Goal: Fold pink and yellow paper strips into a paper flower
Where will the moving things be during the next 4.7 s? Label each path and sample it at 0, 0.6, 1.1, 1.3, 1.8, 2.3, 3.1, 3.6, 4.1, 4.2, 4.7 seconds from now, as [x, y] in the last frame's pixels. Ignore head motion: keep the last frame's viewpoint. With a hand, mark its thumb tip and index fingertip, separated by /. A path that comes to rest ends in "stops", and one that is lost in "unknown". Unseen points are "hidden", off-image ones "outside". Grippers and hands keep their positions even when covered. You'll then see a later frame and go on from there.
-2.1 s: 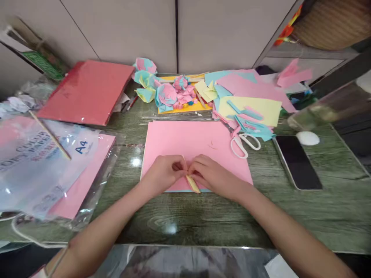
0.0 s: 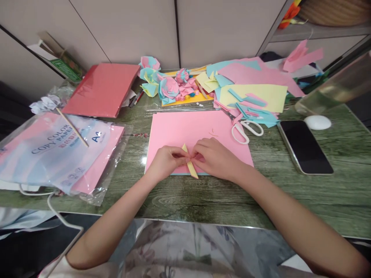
left hand: [190, 160]/[191, 159] [190, 160]/[190, 160] [190, 160]/[189, 159] [190, 159]/[189, 160] [187, 162]/[189, 164] [187, 169]/[190, 168] [188, 171]/[191, 171] [184, 165]/[186, 167] [178, 163]/[179, 165] [179, 163]/[181, 165] [183, 163]/[185, 159]

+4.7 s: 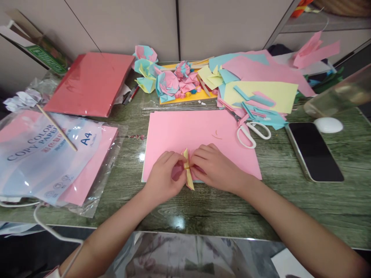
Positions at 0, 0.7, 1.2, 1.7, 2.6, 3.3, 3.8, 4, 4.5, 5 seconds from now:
folded pink and yellow paper strip bundle: [187, 168] [186, 174] [185, 186] [193, 200] [195, 160] [192, 158] [192, 159] stops
left hand: [184, 171]/[186, 166] [178, 168]/[186, 162] [178, 165]/[183, 160] [175, 164]/[181, 161] [191, 160]/[194, 160] [188, 162]/[188, 165] [189, 160]/[189, 162] [187, 157]/[188, 158] stops
right hand: [192, 169]/[192, 169] [191, 165]/[190, 157] [196, 159]/[199, 160] [201, 203]/[200, 197] [201, 156]/[198, 159] [198, 161]/[191, 159] [197, 158]/[196, 161] [196, 158]/[196, 160] [196, 160]/[193, 162] [193, 160]/[193, 163]

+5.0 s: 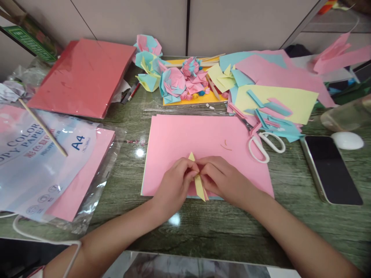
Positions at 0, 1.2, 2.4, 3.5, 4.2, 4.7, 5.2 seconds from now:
left hand: [193, 170]/[196, 174] [197, 169]/[194, 169] [187, 165]/[186, 164] [195, 169]/[194, 168] [193, 181]/[194, 185] [193, 182]/[193, 181] [193, 178]/[197, 179]
right hand: [202, 177]/[201, 179] [203, 180]/[199, 180] [201, 179]/[200, 181] [201, 180]/[198, 181] [200, 182]/[198, 181] [199, 184]/[199, 180] [204, 182]/[198, 180]

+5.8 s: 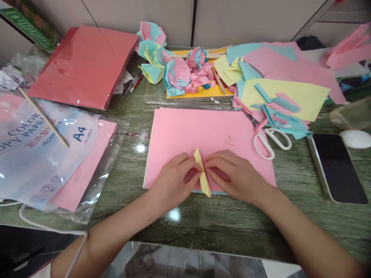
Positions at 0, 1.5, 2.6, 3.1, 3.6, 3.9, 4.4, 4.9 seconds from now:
folded pink and yellow paper strip bundle: [202, 172] [202, 173] [201, 172] [200, 167] [202, 167] [204, 167] [201, 163] [202, 166]
left hand: [199, 173]/[202, 173] [200, 173]/[201, 175] [197, 170]/[202, 169] [203, 176]/[204, 160] [205, 173]/[199, 157] [204, 173]/[199, 160] [203, 170]/[194, 155] [203, 174]/[199, 159]
right hand: [212, 171]/[207, 172] [209, 177]/[211, 181] [211, 172]/[205, 170] [215, 170]/[209, 166] [210, 168]/[213, 168] [212, 170]/[216, 171] [216, 165]/[219, 162] [208, 171]/[206, 169]

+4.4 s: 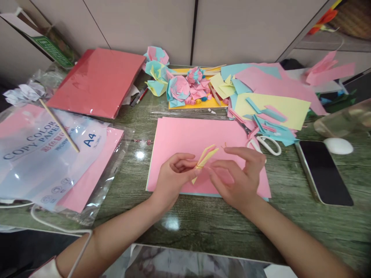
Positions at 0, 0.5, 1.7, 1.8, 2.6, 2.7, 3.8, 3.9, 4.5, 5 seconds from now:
folded pink and yellow paper strip bundle: [199, 166] [200, 169] [200, 175] stops
left hand: [201, 171]/[193, 158] [201, 175]/[198, 162] [200, 175]/[203, 166] [200, 175]/[203, 167] [196, 173]/[201, 163] [196, 173]/[201, 162] [198, 179]/[203, 174] [200, 181]/[204, 174] [194, 170]/[200, 159] [192, 168]/[197, 159]
right hand: [212, 167]/[215, 165] [206, 173]/[204, 172] [207, 174]/[205, 177] [207, 174]/[206, 176] [208, 179]/[205, 177] [209, 179]/[206, 177] [211, 176]/[210, 178] [210, 176]/[211, 177] [212, 178]/[206, 175] [210, 173]/[206, 173]

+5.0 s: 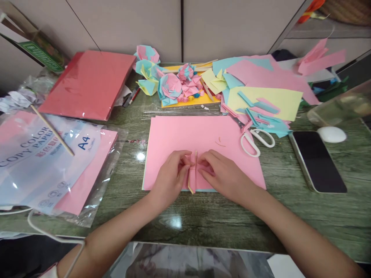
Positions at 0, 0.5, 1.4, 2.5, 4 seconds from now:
left hand: [186, 165]/[190, 156] [185, 168]/[188, 153] [193, 174]/[194, 165] [194, 172]/[190, 173] [194, 171]/[190, 175]
right hand: [204, 169]/[200, 169] [193, 170]/[202, 165] [192, 172]/[197, 159] [197, 179]/[198, 178] [203, 175]/[203, 178]

